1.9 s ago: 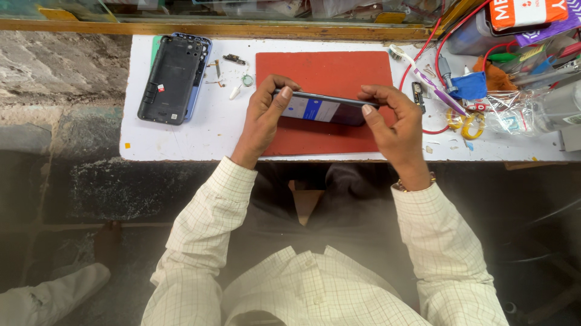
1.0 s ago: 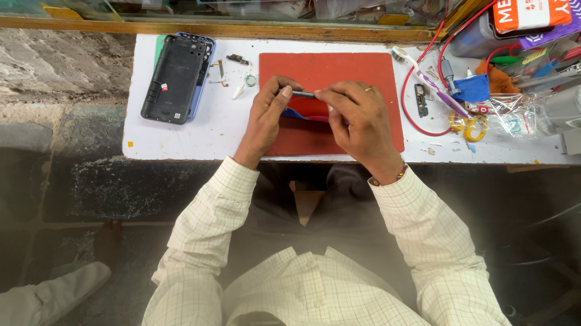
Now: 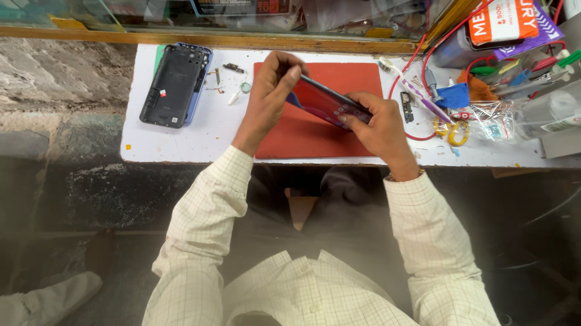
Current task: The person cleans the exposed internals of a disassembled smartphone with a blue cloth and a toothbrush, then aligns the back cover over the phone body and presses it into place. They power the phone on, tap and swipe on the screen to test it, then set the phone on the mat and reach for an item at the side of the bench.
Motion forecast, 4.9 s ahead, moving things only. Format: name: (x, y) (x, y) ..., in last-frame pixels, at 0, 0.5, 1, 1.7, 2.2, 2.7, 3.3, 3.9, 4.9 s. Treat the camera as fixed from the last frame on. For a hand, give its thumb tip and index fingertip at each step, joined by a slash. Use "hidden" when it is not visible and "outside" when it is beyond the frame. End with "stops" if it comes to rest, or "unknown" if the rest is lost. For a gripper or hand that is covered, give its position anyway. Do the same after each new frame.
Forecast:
smartphone with lit screen: (327, 102) (333, 90) (346, 82) (347, 84) (348, 85) (341, 88) (333, 86) (329, 74) (317, 74)
left hand: (297, 70)/(300, 68) (330, 39)/(323, 51) (371, 35)/(345, 46) (320, 29)/(342, 19) (321, 35)/(340, 14) (349, 72)/(340, 30) (315, 32)/(330, 40) (295, 23)/(328, 27) (284, 25)/(325, 23)
right hand: (342, 116)/(345, 98) (354, 76)/(332, 63) (371, 61)/(343, 55) (382, 57)/(332, 50) (383, 57)/(335, 52) (374, 65)/(353, 60) (370, 58)/(328, 59) (364, 65)/(341, 55) (347, 82)/(344, 65)

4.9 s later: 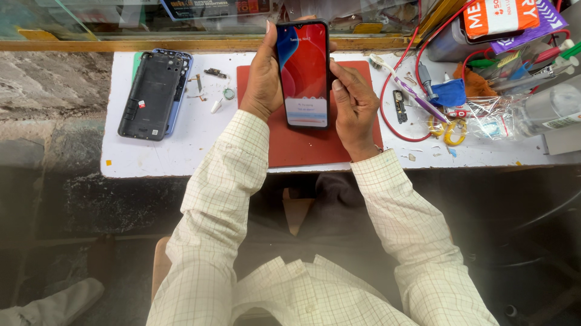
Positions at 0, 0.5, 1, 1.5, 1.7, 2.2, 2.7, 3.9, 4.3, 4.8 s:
left hand: (266, 24)/(310, 20) (263, 23)/(308, 13) (258, 22)/(300, 10) (258, 20)/(299, 9) (258, 22)/(300, 12) (257, 21)/(301, 12) (258, 23)/(301, 13) (259, 23)/(302, 14) (258, 22)/(302, 13) (259, 25)/(290, 23)
right hand: (336, 82)/(332, 64) (336, 86)/(333, 64) (304, 120)/(313, 74) (339, 89)/(334, 69) (335, 91)/(331, 71) (334, 89)/(328, 70) (334, 88)/(326, 69) (334, 87)/(327, 69) (340, 86)/(332, 68) (328, 73)/(300, 70)

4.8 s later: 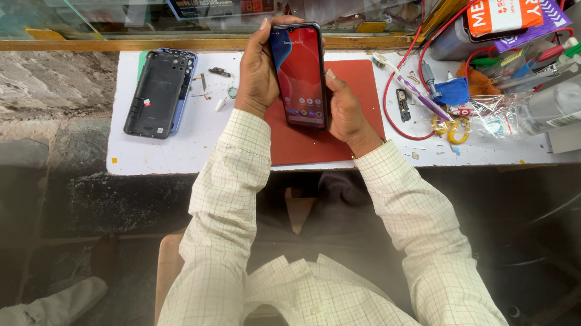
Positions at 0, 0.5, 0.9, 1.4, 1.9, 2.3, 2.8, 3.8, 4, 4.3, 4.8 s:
smartphone with lit screen: (300, 76) (301, 77) (300, 76) (307, 69) (329, 85) (332, 95) (331, 96) (337, 100) (337, 99) (339, 100) (342, 101)
left hand: (263, 24)/(294, 23) (265, 24)/(297, 24) (264, 24)/(295, 24) (264, 25)/(278, 27) (325, 86)/(322, 64) (325, 85)/(323, 75) (327, 90)/(327, 80) (331, 92)/(331, 81) (332, 91)/(331, 81) (331, 93)/(331, 81) (332, 96)/(333, 84)
right hand: (331, 72)/(303, 70) (331, 71)/(291, 72) (334, 69)/(289, 74) (325, 89)/(324, 76) (344, 96)/(347, 81) (341, 94)/(344, 79) (338, 93)/(344, 87) (344, 84)/(345, 81) (340, 81)/(342, 80) (350, 87)/(349, 83) (350, 87)/(348, 85)

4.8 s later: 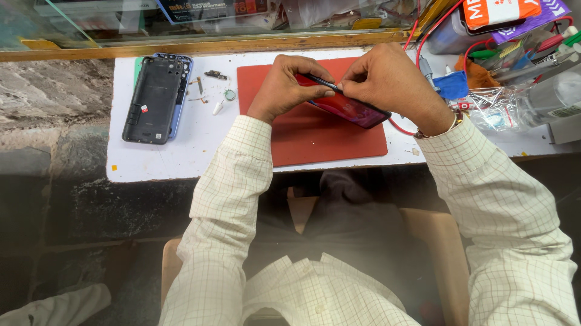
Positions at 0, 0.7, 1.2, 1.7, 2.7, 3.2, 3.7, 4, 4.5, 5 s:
smartphone with lit screen: (340, 100) (340, 99) (338, 99) (339, 99) (341, 96) (312, 82) stops
left hand: (330, 95)/(330, 83) (330, 93)/(330, 82) (330, 93)/(329, 82) (330, 95)/(330, 82) (341, 90)/(329, 46) (282, 29)/(298, 31) (281, 30)/(302, 32) (275, 28)/(300, 31) (275, 32)/(300, 33) (270, 30)/(296, 31)
right hand: (347, 85)/(345, 83) (346, 85)/(346, 82) (341, 83)/(345, 82) (343, 86)/(338, 96) (351, 80)/(327, 87) (339, 71)/(306, 72) (340, 72)/(304, 73) (341, 70)/(304, 72) (340, 71)/(296, 77) (343, 71)/(300, 75)

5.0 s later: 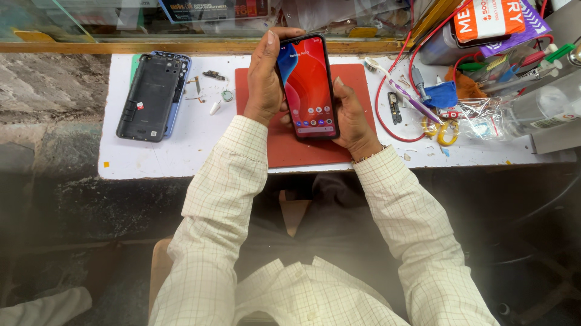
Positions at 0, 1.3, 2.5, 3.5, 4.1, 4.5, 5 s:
left hand: (270, 34)/(295, 36) (275, 39)/(297, 42) (251, 77)/(267, 79) (255, 76)/(268, 81) (255, 74)/(265, 86) (246, 75)/(271, 72) (245, 74)/(274, 72)
right hand: (339, 77)/(298, 79) (346, 74)/(299, 84) (336, 118)/(330, 88) (337, 121)/(346, 89) (340, 112)/(347, 87) (323, 95)/(333, 70) (318, 93)/(335, 70)

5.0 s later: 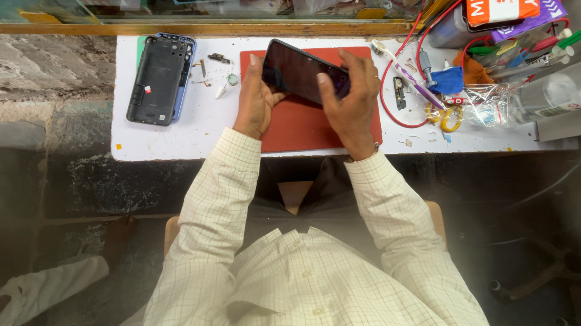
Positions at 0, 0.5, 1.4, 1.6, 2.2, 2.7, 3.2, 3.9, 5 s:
smartphone with lit screen: (306, 74) (308, 78) (317, 59) (337, 53) (345, 59) (344, 59) (345, 59) (339, 63) (318, 69)
left hand: (250, 56)/(279, 54) (249, 51)/(278, 49) (334, 0)/(303, 18) outside/(295, 12) (293, 25)/(298, 43) (290, 25)/(296, 43) (290, 25)/(297, 43) (289, 24)/(297, 41) (298, 37)/(303, 36)
right hand: (323, 77)/(341, 53) (346, 91)/(345, 73) (348, 47)/(306, 51) (373, 45)/(321, 41) (380, 53)/(328, 49) (379, 52)/(327, 45) (378, 53)/(329, 49) (374, 55)/(321, 50) (324, 91)/(311, 66)

